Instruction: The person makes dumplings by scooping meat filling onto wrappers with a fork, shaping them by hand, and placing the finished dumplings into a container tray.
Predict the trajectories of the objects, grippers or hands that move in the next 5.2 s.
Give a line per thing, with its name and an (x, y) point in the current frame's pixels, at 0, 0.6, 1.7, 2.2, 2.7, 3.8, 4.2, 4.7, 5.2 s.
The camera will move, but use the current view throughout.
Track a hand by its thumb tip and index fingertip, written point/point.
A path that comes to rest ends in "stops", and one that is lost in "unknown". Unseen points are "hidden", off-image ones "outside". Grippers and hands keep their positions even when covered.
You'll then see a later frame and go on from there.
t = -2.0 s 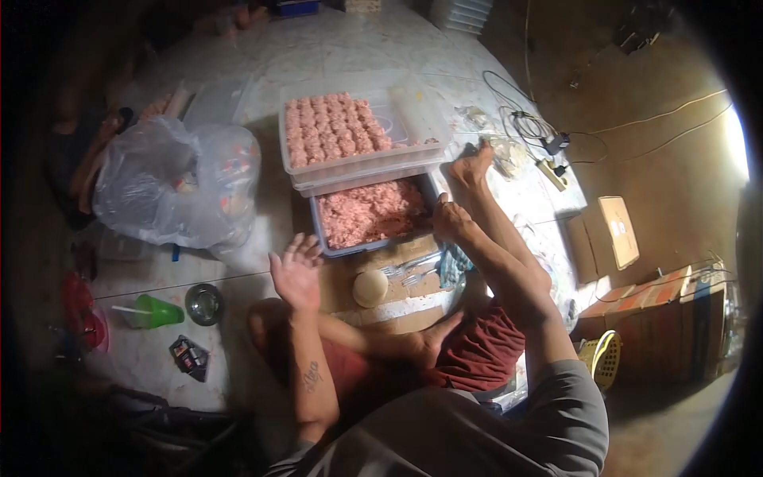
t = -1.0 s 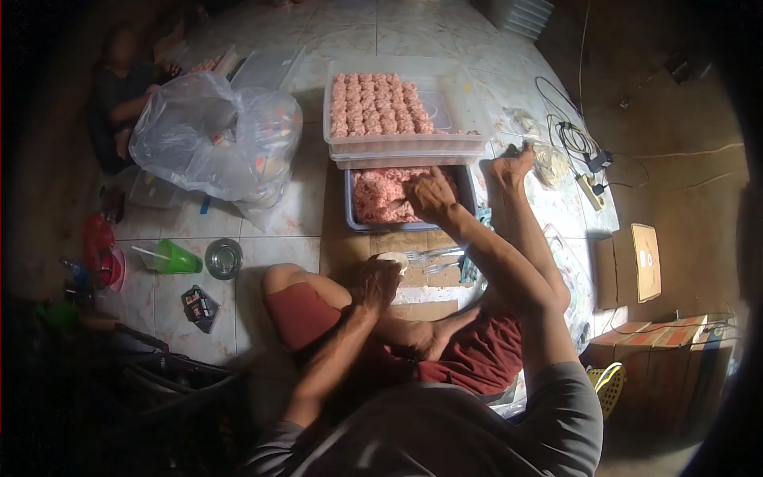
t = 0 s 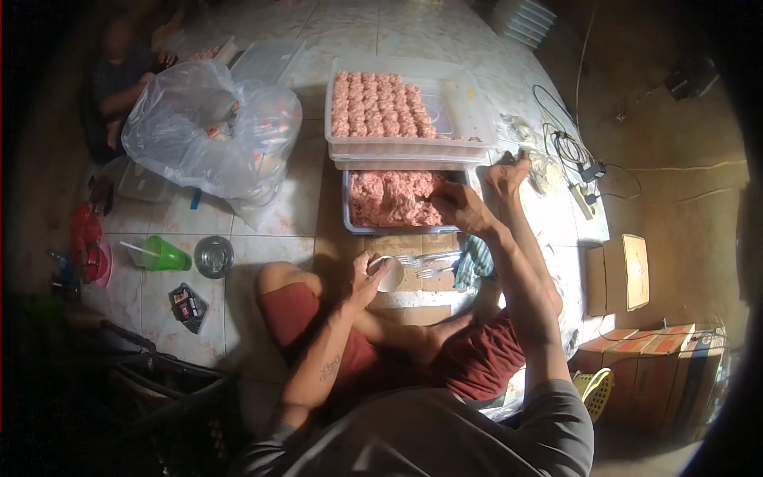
metal fork with black handle: (427, 198) (414, 199) (424, 218) (424, 218) (424, 218) (417, 215) (414, 208) (392, 208) (434, 193)
left hand: (385, 259)/(375, 256) (386, 266)/(374, 262) (389, 260)/(387, 261) (371, 253)/(379, 255) (386, 278)/(388, 266) (393, 262)/(391, 265) (388, 268)/(385, 262) (389, 259)/(390, 268) (386, 268)/(383, 267)
right hand: (436, 202)/(435, 203) (430, 196)/(426, 190) (514, 151)/(520, 151) (496, 150)/(493, 149) (547, 160)/(559, 151) (472, 145)/(473, 142) (459, 161)/(458, 147) (400, 203)/(399, 201) (450, 201)/(446, 193)

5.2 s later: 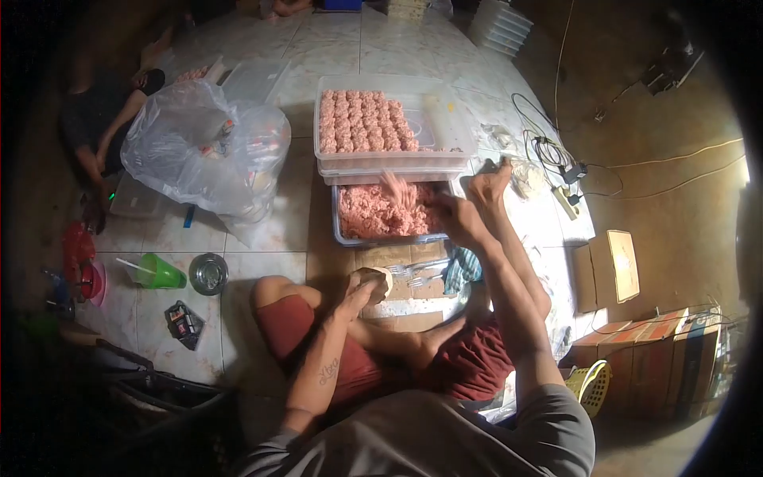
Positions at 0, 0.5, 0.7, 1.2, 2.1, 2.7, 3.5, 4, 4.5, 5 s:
metal fork with black handle: (420, 203) (399, 206) (369, 202) (359, 217) (400, 259) (415, 262) (419, 267) (431, 237) (423, 270) (417, 280)
round dumpling wrapper with meat filling: (373, 284) (374, 284) (376, 281) (375, 279) (376, 247) (388, 269) (379, 276) (377, 260) (375, 265) (372, 266)
left hand: (377, 278)/(374, 278) (378, 279)/(374, 276) (385, 279)/(379, 284) (385, 278)/(386, 282) (335, 225)/(380, 217) (342, 234)/(399, 246) (358, 245)/(385, 244) (393, 275)/(385, 253) (394, 268)/(381, 258) (397, 273)/(380, 261)
right hand: (435, 209)/(431, 202) (403, 207)/(403, 206) (377, 196)/(381, 202) (377, 208)/(379, 213) (419, 274)/(412, 260) (441, 268)/(423, 256) (426, 277)/(425, 270) (434, 256)/(426, 251) (430, 282)/(421, 281) (423, 294)/(414, 290)

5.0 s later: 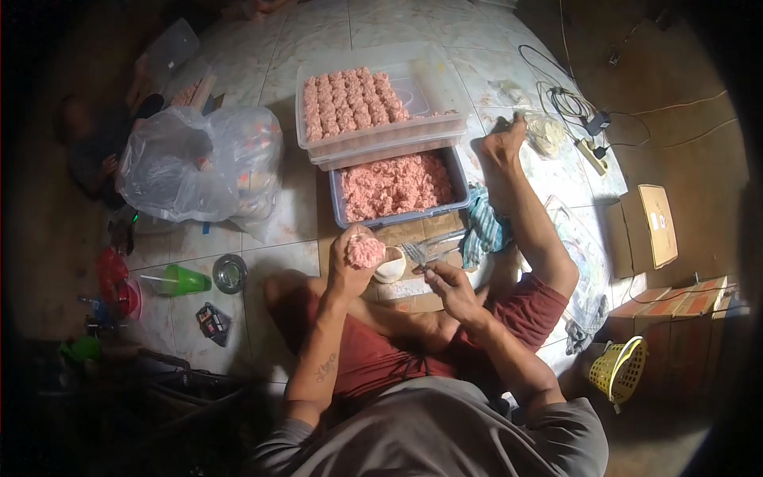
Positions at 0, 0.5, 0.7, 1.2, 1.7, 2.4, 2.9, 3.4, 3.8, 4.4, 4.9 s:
metal fork with black handle: (420, 260) (420, 263) (406, 267) (417, 263) (412, 229) (427, 259) (413, 265) (450, 232) (457, 199) (417, 271) (418, 256)
round dumpling wrapper with meat filling: (366, 250) (360, 254) (384, 252) (374, 253) (378, 257) (378, 265) (381, 260) (360, 267) (373, 276) (392, 262) (380, 259)
left hand: (393, 255)/(373, 245) (387, 259)/(371, 234) (413, 261)/(393, 242) (401, 265)/(387, 233) (404, 269)/(390, 258) (406, 272)/(395, 252) (407, 269)/(395, 258) (390, 274)/(376, 271) (402, 287)/(391, 272) (413, 262)/(395, 261) (407, 259)/(390, 258)
right hand: (427, 274)/(417, 270) (428, 278)/(420, 272) (408, 287)/(403, 278) (446, 279)/(442, 270) (421, 237)/(423, 238) (451, 275)/(444, 266) (432, 278)/(425, 270) (459, 248)/(461, 244) (465, 214)/(466, 206) (434, 282)/(432, 279) (440, 270)/(437, 268)

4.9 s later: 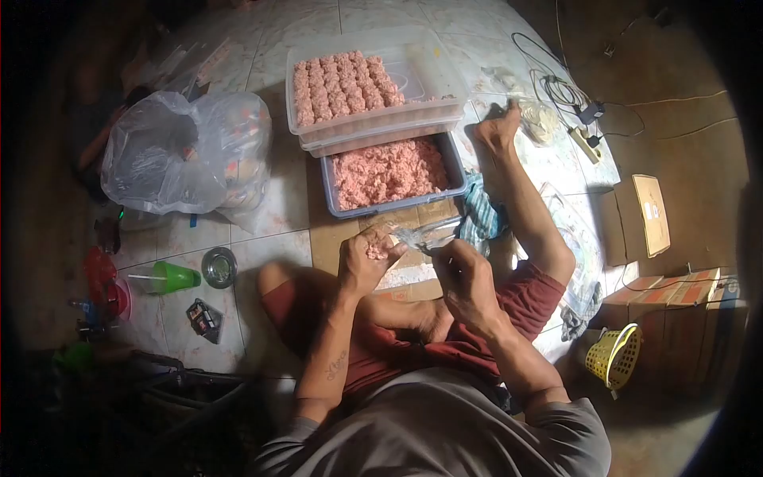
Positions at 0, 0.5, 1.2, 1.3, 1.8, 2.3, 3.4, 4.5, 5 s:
metal fork with black handle: (417, 244) (415, 242) (406, 256) (421, 243) (410, 196) (404, 155) (422, 164) (410, 189) (401, 174)
round dumpling wrapper with meat filling: (378, 248) (374, 245) (382, 243) (366, 246) (376, 223) (379, 43) hidden hidden hidden
round dumpling wrapper with meat filling: hidden hidden hidden hidden hidden (361, 229) (374, 253) (385, 251) (386, 262)
left hand: (406, 248)/(388, 247) (397, 252)/(380, 241) (402, 255)/(394, 244) (398, 257)/(389, 236) (388, 219)/(387, 199) (281, 199)/(292, 201) (381, 242)/(377, 243) (397, 253)/(388, 244) (396, 247)/(390, 243)
right hand: (443, 259)/(440, 256) (441, 259)/(440, 256) (431, 268)/(429, 264) (444, 263)/(442, 257) (411, 197)/(406, 176) (370, 39)/(381, 34) (426, 155)/(424, 149) (421, 185)/(421, 186) (407, 170)/(408, 171)

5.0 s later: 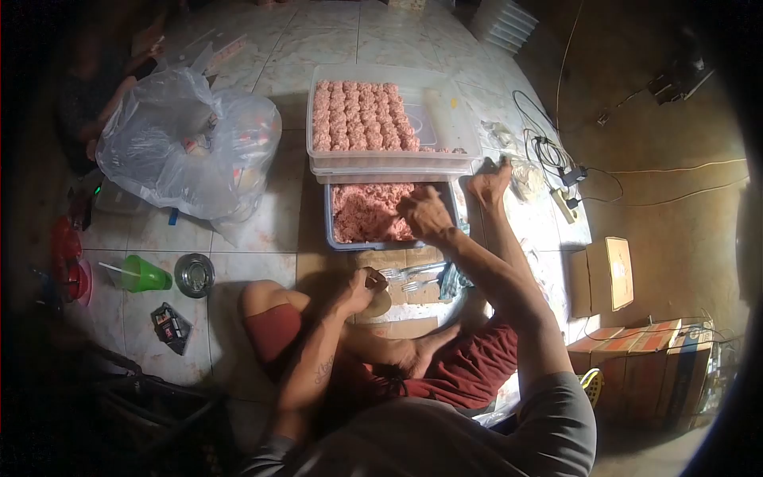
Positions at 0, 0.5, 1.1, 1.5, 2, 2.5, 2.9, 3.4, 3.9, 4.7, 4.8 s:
metal fork with black handle: (399, 215) (429, 190) (377, 273) (387, 275) (406, 290) (418, 282) (415, 257) (412, 277) (406, 286) (414, 296) (411, 301)
round dumpling wrapper with meat filling: (373, 298) (388, 269) (366, 261) (369, 275) (358, 283) (385, 293) (395, 296) (387, 268) (392, 281) (376, 273) (383, 275)
left hand: (385, 285)/(378, 280) (381, 256)/(396, 258) (319, 235)/(378, 224) (325, 245)/(384, 247) (316, 253)/(368, 247) (353, 263)/(387, 273) (405, 300)/(407, 287) (418, 287)/(396, 265) (416, 301)/(401, 275) (405, 292)/(383, 264) (416, 280)/(389, 250)
right hand: (407, 213)/(406, 213) (441, 200)/(438, 198) (405, 283)/(402, 280) (411, 295)/(396, 277) (414, 307)/(404, 295) (429, 293)/(428, 286) (421, 291)/(417, 282) (433, 287)/(426, 281) (427, 301)/(421, 292) (420, 312)/(411, 309) (417, 315)/(406, 314)

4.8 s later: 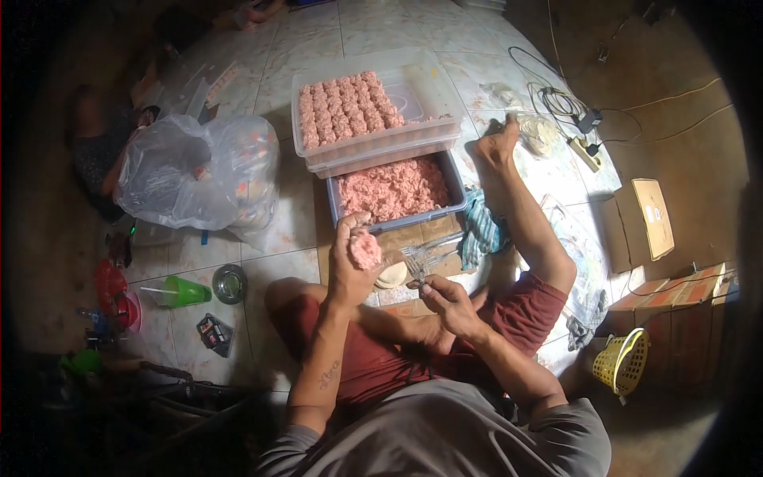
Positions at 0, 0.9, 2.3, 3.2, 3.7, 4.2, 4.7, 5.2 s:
metal fork with black handle: (418, 274) (407, 263) (431, 256) (413, 252) (421, 257) (409, 270) (416, 262) (423, 254)
round dumpling wrapper with meat filling: (365, 249) (372, 242) (371, 263) (377, 269) (387, 273) (389, 262) stops
left hand: (404, 250)/(372, 225) (405, 252)/(379, 230) (401, 282)/(397, 255) (404, 279)/(394, 273) (410, 282)/(400, 275) (416, 265)/(399, 257) (418, 260)/(403, 252) (414, 269)/(402, 259)
right hand: (423, 287)/(414, 287) (423, 284)/(414, 273) (460, 275)/(454, 268) (438, 268)/(434, 258) (444, 274)/(432, 264) (437, 278)/(429, 273) (437, 270)/(432, 267) (448, 266)/(442, 259)

